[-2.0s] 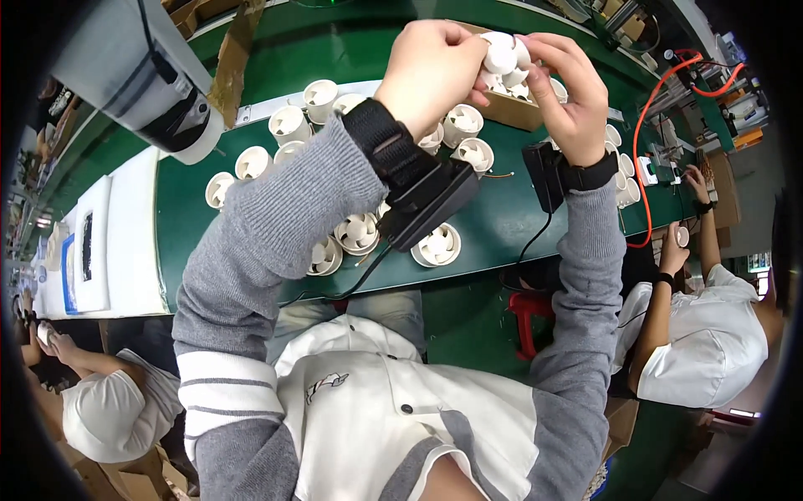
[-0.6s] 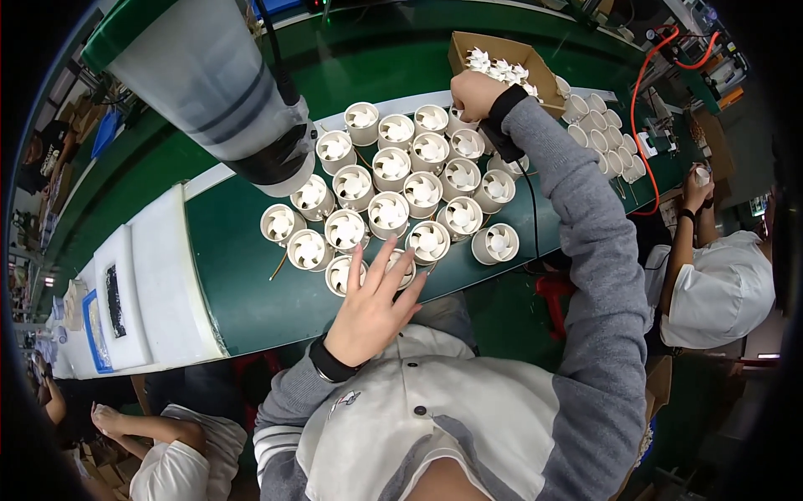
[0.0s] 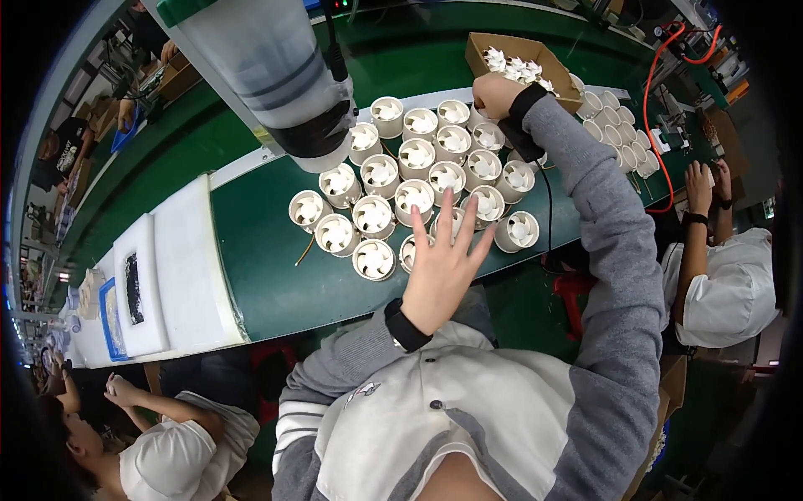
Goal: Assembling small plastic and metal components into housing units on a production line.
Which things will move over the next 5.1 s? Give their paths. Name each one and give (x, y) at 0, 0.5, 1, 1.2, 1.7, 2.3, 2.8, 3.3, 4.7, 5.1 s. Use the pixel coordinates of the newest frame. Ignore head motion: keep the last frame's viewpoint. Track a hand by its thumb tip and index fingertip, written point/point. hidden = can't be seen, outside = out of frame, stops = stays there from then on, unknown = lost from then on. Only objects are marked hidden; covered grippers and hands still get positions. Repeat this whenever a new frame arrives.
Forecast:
white housing with fan: (517, 232) (517, 232) (517, 232) (517, 232) (517, 232) (414, 245) (320, 273) (314, 268) stops
white housing with fan: (309, 210) (309, 210) (305, 201) (297, 196) (274, 189) (265, 171) (271, 151) stops
white housing with fan: (336, 234) (336, 234) (321, 232) (307, 231) (269, 225) (250, 201) (247, 176) stops
white housing with fan: (373, 259) (373, 259) (355, 255) (342, 252) (296, 243) (266, 224) (255, 204) stops
white housing with fan: (415, 254) (400, 251) (384, 250) (366, 256) hidden hidden (257, 239) stops
white housing with fan: (373, 215) (373, 215) (357, 215) (342, 212) (300, 205) (284, 194) (278, 178) stops
white housing with fan: (339, 183) (339, 183) (336, 178) (331, 175) (311, 166) (307, 162) (308, 153) stops
white housing with fan: (380, 174) (380, 174) (372, 168) (367, 164) (350, 160) (344, 164) stops
white housing with fan: (414, 200) (407, 199) (393, 196) (377, 197) (333, 191) (320, 194) (310, 186) stops
white housing with fan: (452, 228) (437, 219) (421, 216) (403, 217) (335, 220) (302, 221) (283, 211) stops
white housing with fan: (447, 180) (439, 180) (421, 177) (409, 177) (374, 181) (351, 190) (332, 200) stops
white housing with fan: (484, 205) (472, 204) (455, 203) (442, 219) (383, 221) (336, 237) (289, 248) stops
white housing with fan: (516, 179) (516, 179) (501, 175) (502, 177) (505, 180) (505, 180) (505, 180) (505, 166) (428, 238) (418, 240)
white housing with fan: (482, 168) (482, 168) (466, 167) (466, 173) (473, 179) (473, 179) (473, 179) (473, 169) (376, 240) (369, 237)
white housing with fan: hidden hidden hidden hidden (384, 143) (384, 143) (384, 143) (382, 135) (368, 198) (350, 202)
left hand: (468, 269)/(491, 225) (447, 242)/(473, 213) (431, 239)/(449, 212) (414, 242)/(423, 222) (363, 239)/(365, 225) (304, 248)/(318, 224) (320, 290)/(292, 271) (460, 178)/(446, 136) (427, 272)/(404, 239) (426, 257)/(413, 234)
right hand: (483, 109)/(481, 104) (530, 194)/(529, 136) (507, 199)/(496, 137) (510, 199)/(491, 138) (571, 217)/(559, 155) (408, 265)/(389, 216) (322, 289)/(291, 247) (498, 181)/(490, 129) (412, 189)/(386, 175) (374, 199)/(349, 190)

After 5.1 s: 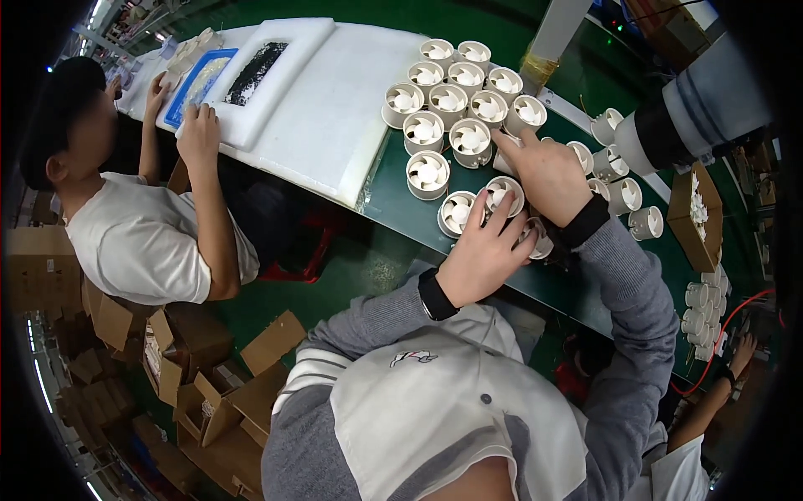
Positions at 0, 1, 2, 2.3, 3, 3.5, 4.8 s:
white housing with fan: (428, 174) (397, 166) (398, 164) (361, 137) stops
white housing with fan: (533, 239) (504, 224) (492, 220) (482, 219) stops
white housing with fan: (503, 197) (466, 185) (463, 182) stops
white housing with fan: (459, 214) (420, 195) stops
white housing with fan: (508, 158) (517, 179) (510, 145) stops
white housing with fan: hidden (551, 209) (514, 185) (502, 179) stops
white housing with fan: hidden (585, 243) (534, 223) (524, 217) stops
white housing with fan: hidden (593, 204) (549, 176) (541, 171) stops
white housing with fan: hidden (629, 204) (629, 204) (629, 204) (613, 205) (618, 246) (321, 149)
left hand: (521, 260)/(532, 231) (476, 237)/(489, 198) (467, 243)/(469, 176) (456, 239)/(462, 183) (518, 286)/(528, 270) (533, 305)/(545, 289) (342, 165)/(304, 142)
right hand: (525, 175)/(513, 149) (570, 269)/(599, 220) (517, 256)/(539, 196) (556, 244)/(574, 202) (597, 209)/(619, 172) (608, 261)/(625, 223) (595, 254)/(598, 238)

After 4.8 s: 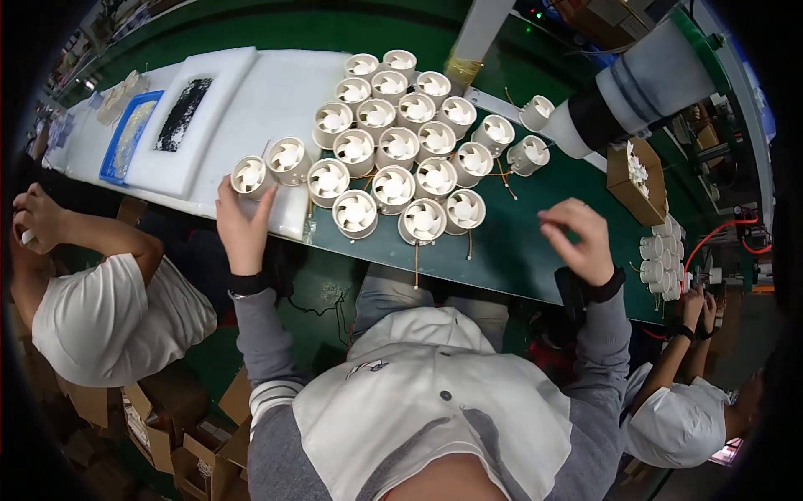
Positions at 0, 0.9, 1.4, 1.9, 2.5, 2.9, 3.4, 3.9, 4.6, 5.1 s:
white housing with fan: (493, 134) (493, 134) (493, 134) (493, 134) (493, 134) (493, 134) (498, 134) (502, 253) (360, 246) (395, 195)
white housing with fan: (537, 113) (491, 287) (291, 127) (284, 96) (298, 92) stops
white housing with fan: (528, 155) (528, 155) (528, 155) (529, 160) (434, 212) (266, 108) hidden hidden hidden hidden
left hand: (273, 191)/(232, 172) (475, 341)/(488, 274) (321, 149)/(279, 97) (290, 92)/(274, 59) (431, 276)/(436, 157) (280, 124)/(263, 89) (322, 101)/(302, 71) (479, 296)/(493, 237) (379, 270)/(338, 250) (400, 222)/(380, 218)
right hand: (542, 230)/(542, 214) (505, 307)/(509, 269) (481, 257)/(482, 240) (521, 178)/(535, 147) (426, 259)/(431, 175) (483, 273)/(483, 249) (501, 163)/(507, 131) (492, 272)/(517, 226) (477, 287)/(480, 250) (487, 259)/(489, 234)

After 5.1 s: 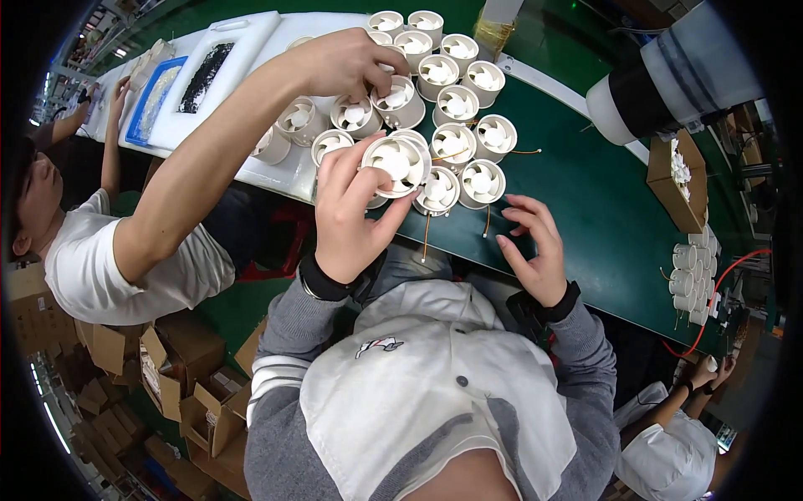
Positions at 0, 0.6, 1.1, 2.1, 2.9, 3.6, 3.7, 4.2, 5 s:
white housing with fan: (435, 189) (435, 189) (430, 202) (390, 215) hidden hidden hidden hidden hidden
white housing with fan: (362, 177) (362, 177) (358, 193) hidden hidden hidden hidden hidden hidden
white housing with fan: (453, 144) (453, 144) (434, 141) hidden hidden hidden hidden hidden hidden
white housing with fan: (482, 183) (482, 183) (469, 172) (431, 206) hidden hidden hidden hidden hidden
white housing with fan: (395, 164) (361, 71) (369, 90) hidden hidden hidden hidden hidden hidden
white housing with copper coil: hidden hidden hidden hidden (666, 275) (652, 282) (643, 287) (605, 305) (627, 267)
white housing with copper coil: hidden hidden hidden hidden (700, 238) (689, 249) (683, 247) (632, 185) (588, 129)
white housing with copper coil: hidden hidden hidden hidden hidden (688, 281) (683, 286) (640, 240) (600, 177)
white housing with copper coil: hidden hidden hidden hidden hidden (684, 307) (682, 308) (659, 286) (660, 256)
white housing with copper coil: hidden hidden hidden hidden hidden (683, 285) (680, 284) (636, 240) (637, 207)
white housing with copper coil: hidden hidden hidden hidden hidden (688, 302) (687, 299) (655, 247) (659, 216)
left hand: (406, 192)/(382, 186) (368, 96)/(347, 84) (409, 216)/(391, 158) (561, 310)/(580, 297) (684, 279)/(697, 260) (670, 283)/(672, 260) (662, 283)/(664, 261) (609, 209)/(608, 200) (576, 172)/(584, 121)
right hand: (502, 239)/(506, 213) (493, 237)/(502, 201) (460, 197)/(497, 112) (583, 261)/(593, 236) (658, 286)/(687, 277) (658, 301)/(683, 289) (654, 302)/(679, 290) (612, 269)/(634, 247) (598, 270)/(650, 237)

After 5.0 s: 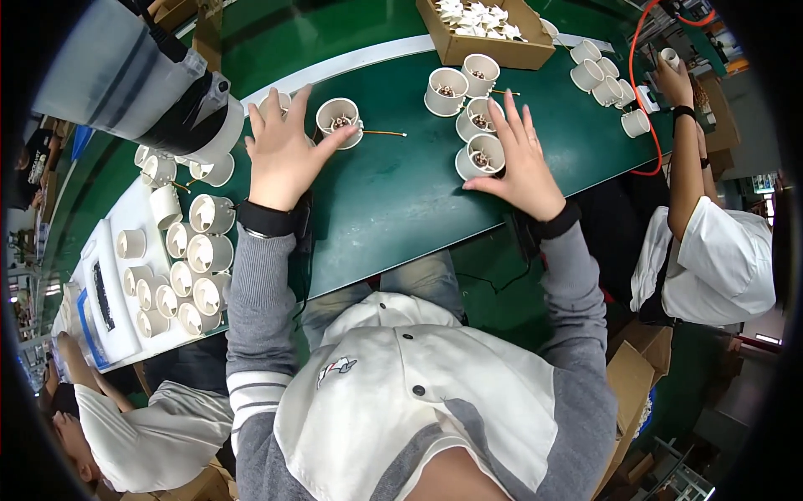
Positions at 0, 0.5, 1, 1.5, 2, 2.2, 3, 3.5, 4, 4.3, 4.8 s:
white housing with copper coil: (481, 159) (399, 144) (396, 137) (404, 108) (404, 108) (404, 108) hidden hidden hidden hidden hidden
white housing with copper coil: (339, 123) (325, 126) (319, 122) (317, 120) (317, 120) (317, 120) hidden hidden hidden hidden hidden
white housing with copper coil: (478, 120) (397, 104) (406, 91) (406, 91) (406, 91) (406, 91) (367, 114) hidden hidden hidden hidden
white housing with copper coil: (445, 91) (363, 102) (335, 101) stops
white housing with copper coil: (479, 74) (391, 76) (361, 76) stops
white housing with copper coil: (545, 30) (545, 30) (545, 30) (544, 41) (555, 52) (553, 59) (413, 103) (375, 102) stops
white housing with copper coil: hidden hidden hidden hidden (580, 59) (577, 64) (408, 153) (433, 127) stops
white housing with copper coil: hidden hidden hidden hidden hidden hidden (604, 57) (597, 68) (563, 90) (467, 117) (428, 111)
white housing with copper coil: hidden hidden hidden hidden hidden hidden (613, 78) (600, 92) (578, 113) (501, 118) (470, 117)
white housing with copper coil: hidden hidden hidden hidden hidden hidden (630, 77) (575, 76) (517, 80) (484, 85) (436, 80)
white housing with copper coil: (635, 123) (635, 123) (635, 123) (635, 123) (635, 123) (635, 123) (635, 123) (635, 123) (635, 123) (635, 123) (587, 106)
left hand: (342, 132)/(303, 89) (374, 192)/(346, 101) (399, 191)/(386, 123) (401, 188)/(380, 136) (389, 187)/(372, 148) (385, 189)/(368, 151) (379, 176)/(359, 138) (390, 211)/(389, 135) (388, 210)/(387, 138) (393, 212)/(390, 143) (395, 215)/(388, 137)
right hand: (467, 184)/(487, 103) (408, 187)/(373, 102) (569, 63)/(585, 48) (536, 62)/(544, 49) (546, 61)/(563, 58) (546, 70)/(562, 67) (425, 183)/(420, 146) (589, 68)/(604, 65) (564, 105)/(568, 94) (477, 137)/(470, 115) (625, 98)/(638, 92)

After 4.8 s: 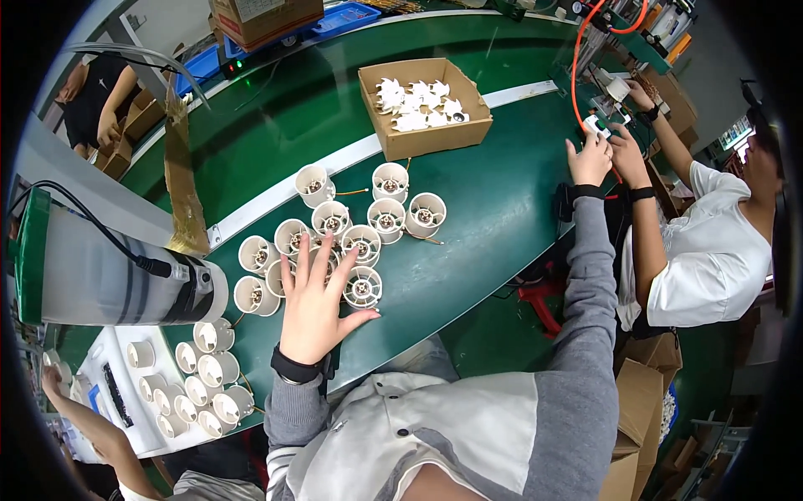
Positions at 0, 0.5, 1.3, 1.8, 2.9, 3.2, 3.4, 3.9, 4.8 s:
white housing with copper coil: (330, 220) (330, 220) (292, 241) hidden hidden hidden hidden hidden hidden
white housing with copper coil: (386, 219) (386, 219) (383, 245) (376, 249) stops
white housing with copper coil: (390, 183) (390, 183) (378, 208) (381, 206) hidden hidden hidden hidden hidden
white housing with copper coil: (533, 164) (464, 172) (336, 195) hidden hidden hidden hidden hidden hidden
left hand: (372, 316)/(354, 252) (370, 316)/(346, 251) (336, 335)/(294, 276) (137, 270)/(90, 238) (214, 202)/(208, 162) (216, 203)/(210, 164) (216, 203)/(212, 163) (215, 202)/(211, 164) (189, 261)/(188, 216)
right hand: (575, 138)/(587, 128) (481, 194)/(474, 170) (382, 206)/(361, 181) (307, 192)/(296, 174) (252, 241)/(225, 185) (258, 240)/(228, 193) (261, 237)/(233, 190) unknown

